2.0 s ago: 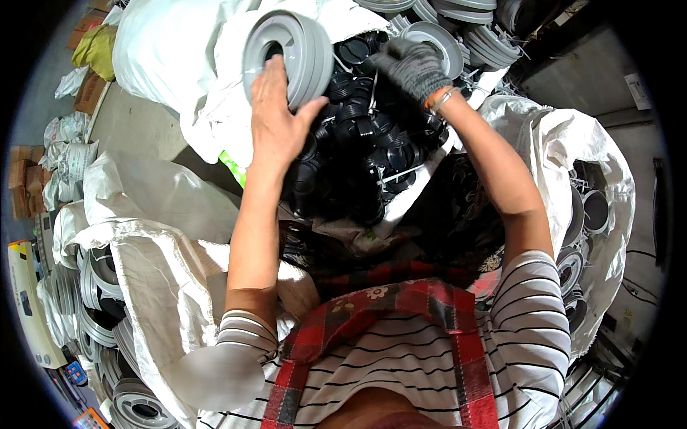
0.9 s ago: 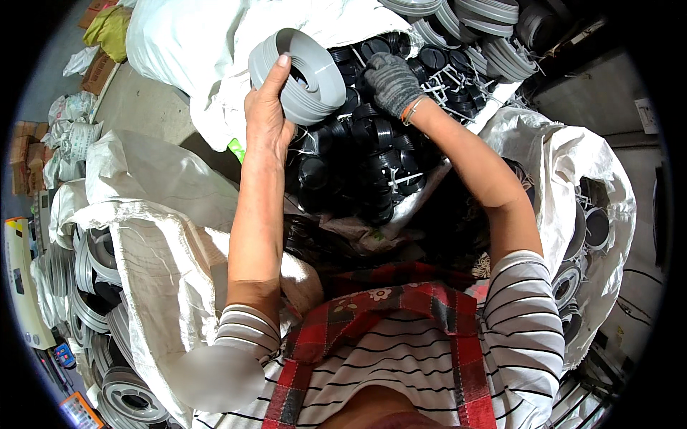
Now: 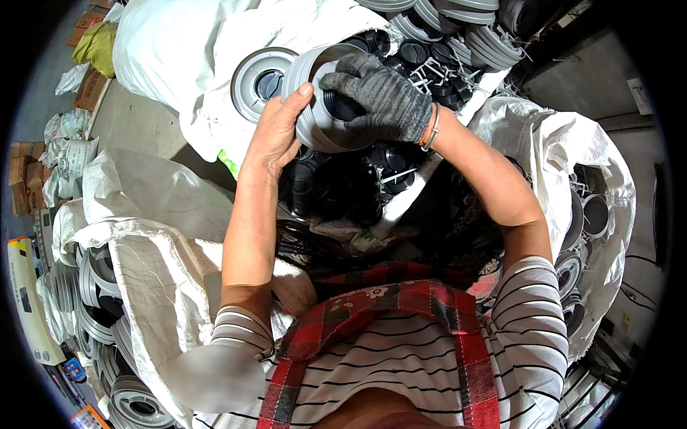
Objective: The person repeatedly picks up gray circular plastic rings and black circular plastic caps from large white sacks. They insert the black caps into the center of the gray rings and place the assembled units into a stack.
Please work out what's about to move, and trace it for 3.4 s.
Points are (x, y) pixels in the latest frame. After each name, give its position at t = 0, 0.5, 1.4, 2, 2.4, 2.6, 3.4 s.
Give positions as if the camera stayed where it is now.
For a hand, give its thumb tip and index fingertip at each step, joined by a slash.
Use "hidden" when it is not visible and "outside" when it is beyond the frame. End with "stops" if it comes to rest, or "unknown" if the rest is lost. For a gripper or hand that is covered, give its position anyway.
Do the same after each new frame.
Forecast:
gray plastic ring: (331, 97) (331, 89) (317, 78) (293, 110) (280, 120) stops
gray plastic ring: hidden hidden hidden outside (281, 57) (282, 68) (328, 78)
black plastic cap: (341, 102) (344, 95) (346, 78) (291, 113) (291, 119) (291, 119) hidden
left hand: (309, 84)/(325, 88) (320, 104)/(324, 98) (337, 106)/(326, 98) (281, 92)/(268, 81) (249, 69)/(266, 62) (245, 70)/(264, 64) (315, 89)/(328, 80)
right hand: (344, 121)/(327, 73) (347, 114)/(329, 73) (337, 103)/(348, 74) (400, 14)/(399, 5) (344, 64)/(330, 50) (345, 52)/(357, 34) (336, 94)/(342, 50)

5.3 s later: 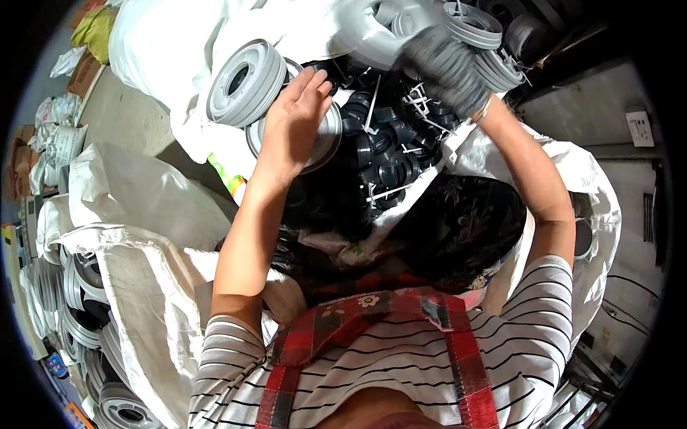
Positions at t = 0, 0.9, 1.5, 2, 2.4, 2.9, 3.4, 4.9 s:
gray plastic ring: (386, 27) (302, 88) (302, 88) (331, 100) (339, 116) (342, 94) (334, 122) (359, 98)
black plastic cap: hidden hidden hidden (351, 93) (356, 120) (351, 125) (347, 130) hidden
left hand: (297, 86)/(308, 75) (300, 94)/(306, 85) (300, 96)/(301, 84) (328, 110)/(336, 95) (334, 121)/(334, 115) (361, 145)/(347, 116) (332, 127)/(333, 116) (365, 164)/(351, 108)
right hand: (412, 64)/(404, 52) (360, 92)/(361, 82) (355, 129)/(356, 117) (350, 121)/(355, 82) (361, 141)/(345, 91) (348, 119)/(360, 82) (354, 146)/(332, 115) (367, 109)/(369, 78)

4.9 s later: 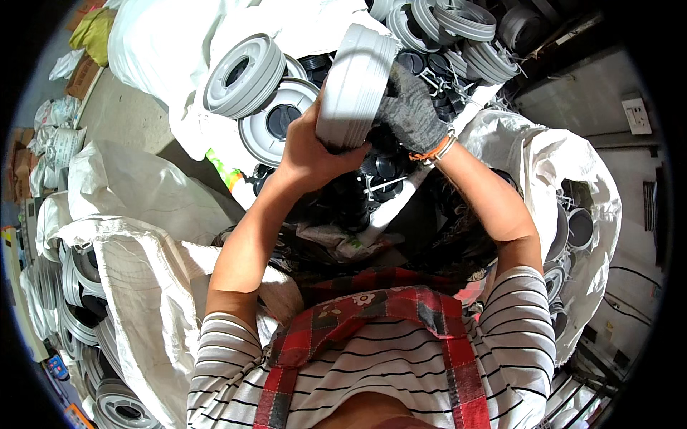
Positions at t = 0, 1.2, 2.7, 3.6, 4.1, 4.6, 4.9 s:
gray plastic ring: (356, 86) (286, 37) (265, 20) stops
gray plastic ring: hidden hidden (270, 40) (344, 93) (353, 74) (370, 80) (370, 71)
black plastic cap: hidden hidden (359, 58) (361, 96) (364, 87) (366, 81) (367, 75)
left hand: (362, 151)/(349, 95) (316, 94)/(282, 34) (338, 79)/(309, 41) (345, 95)/(353, 86) (369, 131)/(340, 77) (367, 145)/(377, 107) (370, 139)/(379, 117)
right hand: (365, 97)/(366, 67) (380, 57)/(386, 41) (372, 60)/(377, 48) (362, 120)/(351, 68) (357, 108)/(363, 65) (484, 51)/(492, 44) (477, 56)/(489, 41)

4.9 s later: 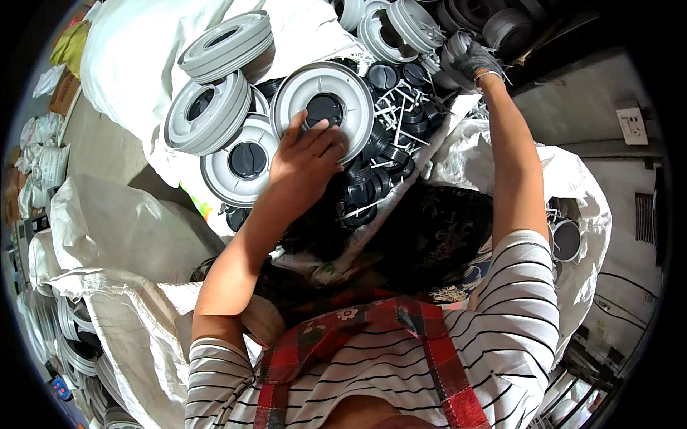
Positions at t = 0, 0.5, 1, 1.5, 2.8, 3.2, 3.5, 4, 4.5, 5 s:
gray plastic ring: (322, 112) (323, 108) (295, 172) stops
gray plastic ring: (459, 59) (406, 7) (405, 4) (232, 121) (274, 106) (178, 111) (199, 107) (234, 144) (295, 162) (358, 126)
black plastic cap: (323, 110) (325, 105) (302, 142) (302, 142) (302, 142) (302, 142) (302, 142) hidden hidden hidden
black plastic cap: hidden hidden hidden hidden hidden hidden hidden (319, 50) (334, 110) hidden
left hand: (337, 169)/(345, 146) (336, 159)/(338, 134) (331, 131)/(332, 112) (251, 86)/(273, 47) (328, 97)/(285, 52) (299, 79)/(259, 46) (294, 85)/(276, 64) (287, 90)/(298, 80) (301, 123)/(310, 104) (346, 169)/(336, 103)
right hand: (457, 62)/(470, 45) (418, 1)/outside outside (379, 65)/(371, 45) (365, 91)/(378, 79) (391, 59)/(387, 38) (391, 94)/(383, 75) (340, 90)/(349, 70) (337, 138)/(325, 75) (388, 86)/(356, 73)

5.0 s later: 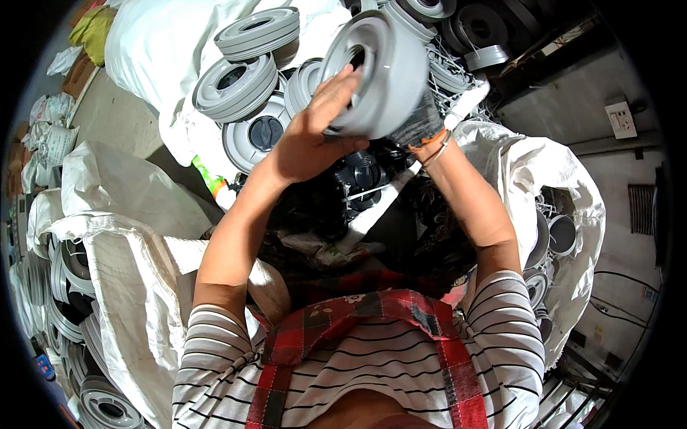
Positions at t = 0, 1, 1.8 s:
gray plastic ring: (309, 88) (325, 91) (255, 20)
gray plastic ring: (375, 75) (379, 78) (431, 49)
black plastic cap: hidden (330, 89) (251, 14)
left hand: (357, 135)/(353, 79) (320, 100)/(285, 75) (221, 21)/(224, 31)
right hand: (395, 71)/(369, 62) (386, 87)/(379, 69) (421, 67)/(431, 46)

